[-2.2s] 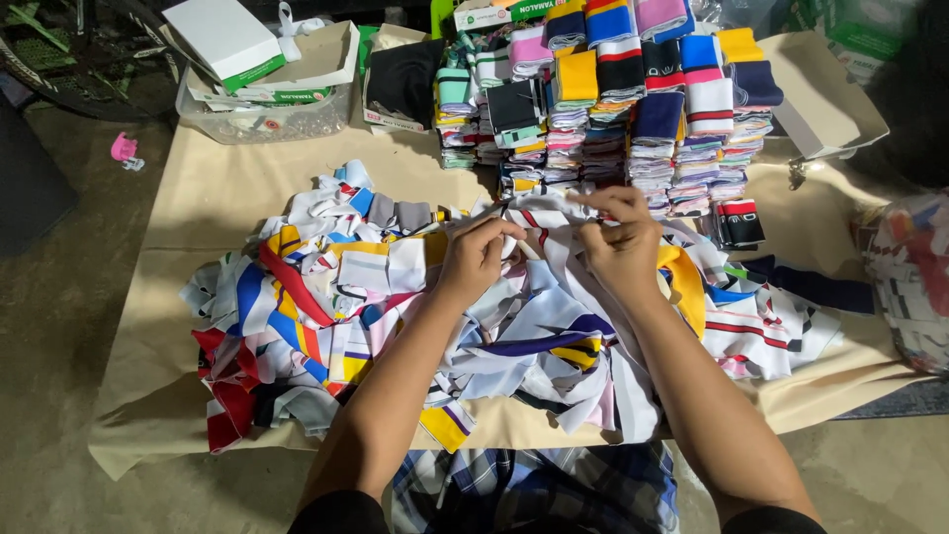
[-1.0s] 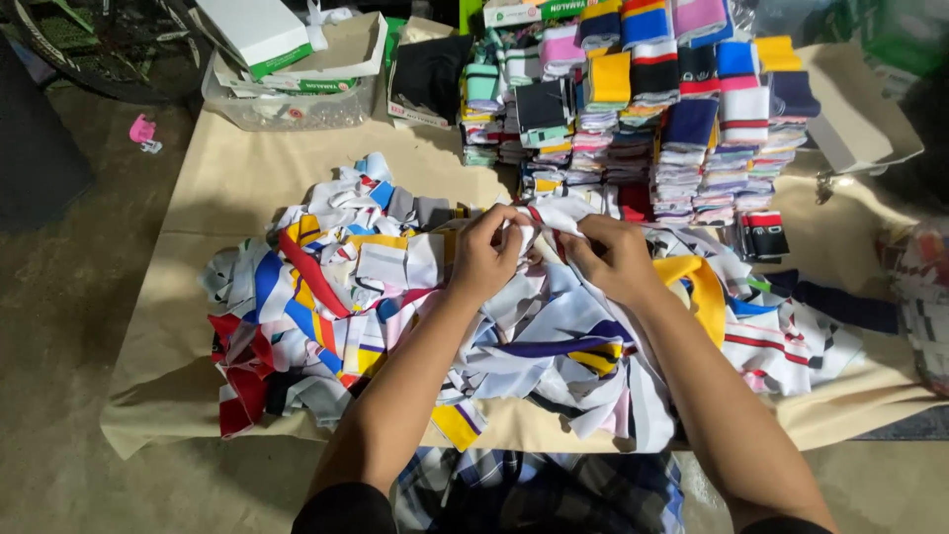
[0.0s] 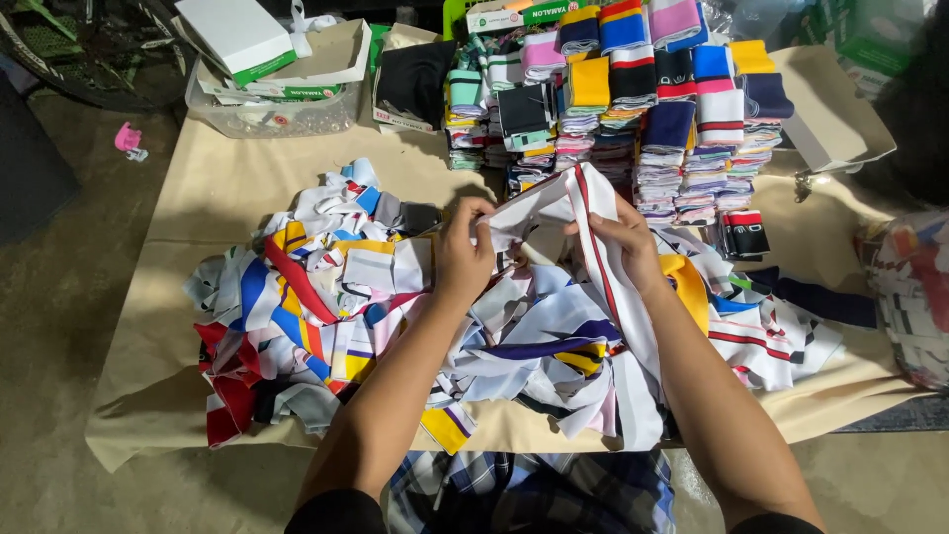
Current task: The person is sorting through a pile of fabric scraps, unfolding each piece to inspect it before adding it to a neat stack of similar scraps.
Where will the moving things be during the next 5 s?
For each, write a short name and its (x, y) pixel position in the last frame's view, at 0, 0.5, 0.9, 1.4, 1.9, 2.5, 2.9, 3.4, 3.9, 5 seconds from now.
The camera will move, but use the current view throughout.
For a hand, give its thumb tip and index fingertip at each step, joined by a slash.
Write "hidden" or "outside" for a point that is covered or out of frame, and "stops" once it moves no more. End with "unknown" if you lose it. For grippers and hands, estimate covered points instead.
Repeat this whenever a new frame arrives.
white fabric strip with red stripe: (590, 215) (596, 201) (539, 226) (542, 230) (558, 250) (550, 253) (566, 218) (552, 252) (545, 257) (522, 239)
left hand: (480, 220)/(488, 211) (502, 225)/(525, 238) (507, 245)/(526, 251) (528, 233)/(522, 228) (519, 245)/(526, 233) (482, 220)/(486, 253) (484, 240)/(512, 228) (508, 244)/(527, 245) (525, 239)/(528, 267) (511, 232)/(510, 232)
right hand: (590, 215)/(580, 191) (592, 215)/(589, 197) (518, 193)/(502, 164) (539, 212)/(518, 200) (536, 230)/(531, 244) (542, 261)/(517, 225) (581, 230)/(544, 199) (534, 240)/(526, 242) (541, 239)/(541, 249) (517, 251)/(511, 246)

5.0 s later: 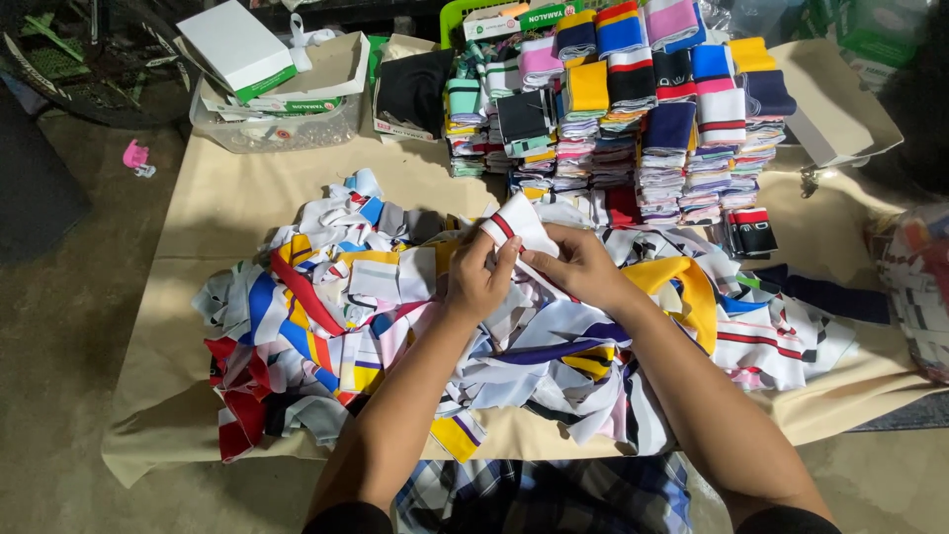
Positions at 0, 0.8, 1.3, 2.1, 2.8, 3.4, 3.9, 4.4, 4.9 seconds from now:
white fabric strip with red stripe: (526, 242) (494, 237) (515, 246) (533, 251) (532, 249) (535, 242) (554, 236) (564, 240) (548, 226)
left hand: (515, 235)/(515, 235) (464, 215)/(466, 206) (465, 224)/(461, 226) (515, 232)/(519, 236) (542, 254)/(532, 243) (491, 232)/(491, 245) (498, 228)/(497, 240) (517, 233)/(507, 240) (507, 231)/(512, 228)
right hand: (522, 254)/(516, 249) (519, 272)/(519, 282) (540, 236)/(537, 244) (530, 257)/(527, 255) (549, 238)/(540, 242) (554, 258)/(552, 244) (585, 248)/(582, 251) (576, 233)/(566, 241) (564, 219)/(559, 227)

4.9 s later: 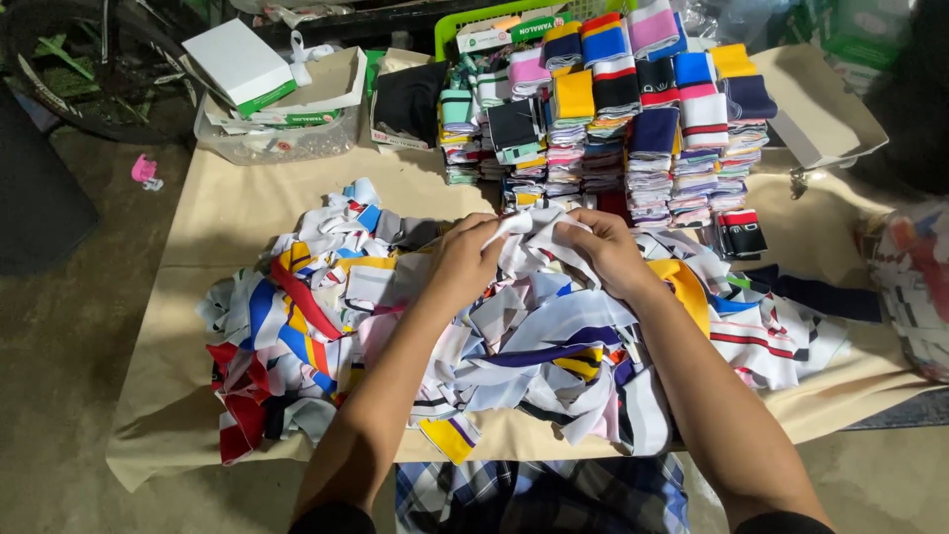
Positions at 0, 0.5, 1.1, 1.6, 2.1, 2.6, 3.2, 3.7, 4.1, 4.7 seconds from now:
white fabric strip with red stripe: (541, 230) (563, 238) (531, 241) (525, 235) (531, 238) (538, 246) (543, 229) (551, 228) (546, 238) (540, 234)
left hand: (500, 235)/(506, 232) (558, 252)/(553, 248) (501, 232)/(497, 254) (510, 234)/(496, 260) (517, 231)/(504, 262) (522, 234)/(516, 257) (507, 228)/(507, 253) (533, 247)/(546, 236) (536, 248)/(541, 251) (540, 246)/(524, 269)
right hand: (556, 222)/(552, 231) (561, 223)/(555, 224) (553, 253)/(545, 238) (532, 263)/(530, 263) (540, 262)/(532, 232) (549, 248)/(557, 251) (570, 224)/(570, 223) (563, 226)/(564, 223) (560, 234)/(558, 237) (554, 248)/(550, 246)

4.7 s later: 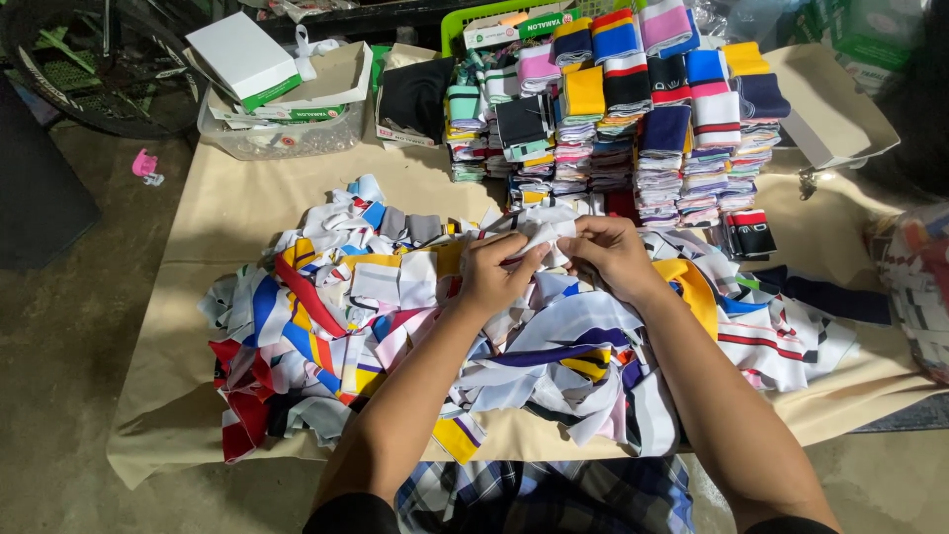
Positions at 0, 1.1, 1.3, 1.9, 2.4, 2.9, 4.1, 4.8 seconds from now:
left hand: (545, 243)/(529, 266) (554, 248)/(535, 250) (551, 249)/(529, 255) (541, 241)/(517, 263) (537, 242)/(510, 266) (535, 250)/(511, 265) (540, 236)/(542, 237) (515, 231)/(519, 230)
right hand: (559, 245)/(555, 243) (562, 242)/(554, 244) (552, 246)/(548, 246) (569, 219)/(568, 223) (585, 205)/(582, 207) (595, 202)/(588, 203) (564, 218)/(563, 224) (627, 191)/(618, 193)

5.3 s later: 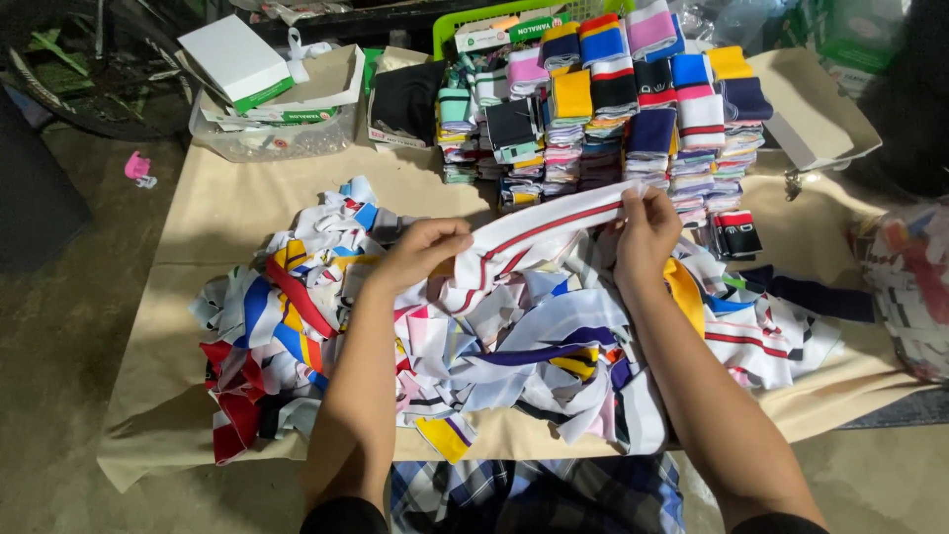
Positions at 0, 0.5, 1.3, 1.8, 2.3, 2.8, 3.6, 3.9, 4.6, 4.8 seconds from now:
white fabric strip with red stripe: (526, 240) (518, 237) (538, 250) (553, 278) (606, 245) (608, 248) (604, 238) (579, 226) (548, 232) (543, 231)
left hand: (470, 239)/(470, 250) (461, 230)/(459, 242) (476, 256)/(472, 264) (477, 266)/(479, 266) (476, 257)/(474, 265) (490, 258)/(483, 251) (475, 239)/(472, 233) (448, 211)/(444, 206) (420, 192)/(422, 194) (417, 190)/(421, 189)
right hand: (630, 190)/(625, 195) (639, 182)/(638, 189) (668, 198)/(653, 192) (691, 261)/(694, 263) (787, 219)/(778, 221) (747, 234)/(749, 226) (769, 259)/(758, 229) (741, 238)/(741, 229) (691, 261)/(701, 259) (690, 260)/(678, 258)

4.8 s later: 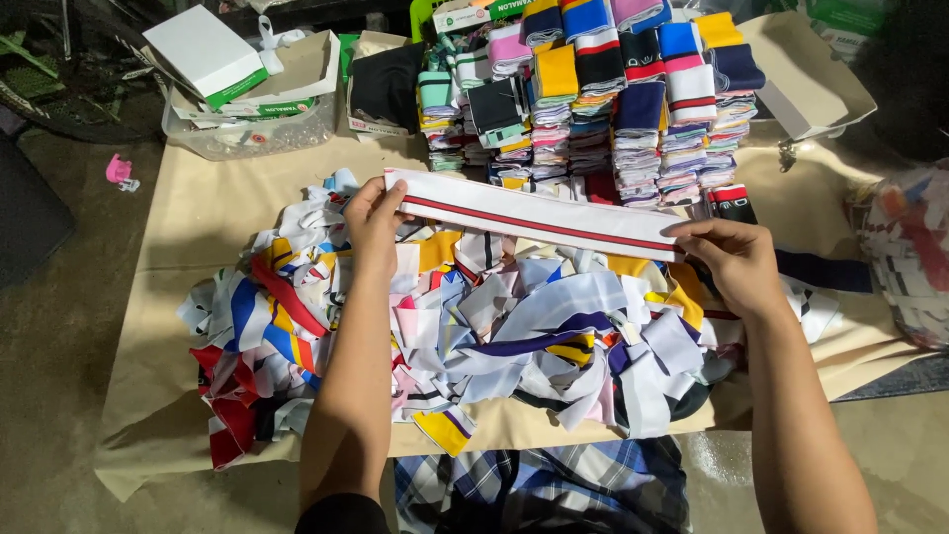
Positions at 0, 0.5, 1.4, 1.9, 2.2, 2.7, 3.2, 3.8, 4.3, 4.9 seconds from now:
white fabric strip with red stripe: (534, 217) (530, 223) (456, 235) (462, 236) (471, 238) (470, 225) (466, 221) (463, 220) (461, 216) (482, 219)
left hand: (402, 182)/(406, 181) (401, 186)/(405, 187) (438, 198)/(436, 194) (454, 204)/(447, 204) (468, 208)/(462, 204) (457, 203)/(460, 201) (464, 211)/(450, 205) (457, 210)/(446, 205) (445, 202)/(436, 179) (458, 212)/(462, 194)
right hand: (684, 237)/(672, 236) (682, 232)/(680, 229) (442, 219)/(464, 191) (451, 208)/(471, 190) (470, 198)/(472, 193) (489, 214)/(480, 189) (483, 226)/(470, 210) (475, 232)/(474, 223) (484, 227)/(482, 218) (523, 206)/(515, 197)

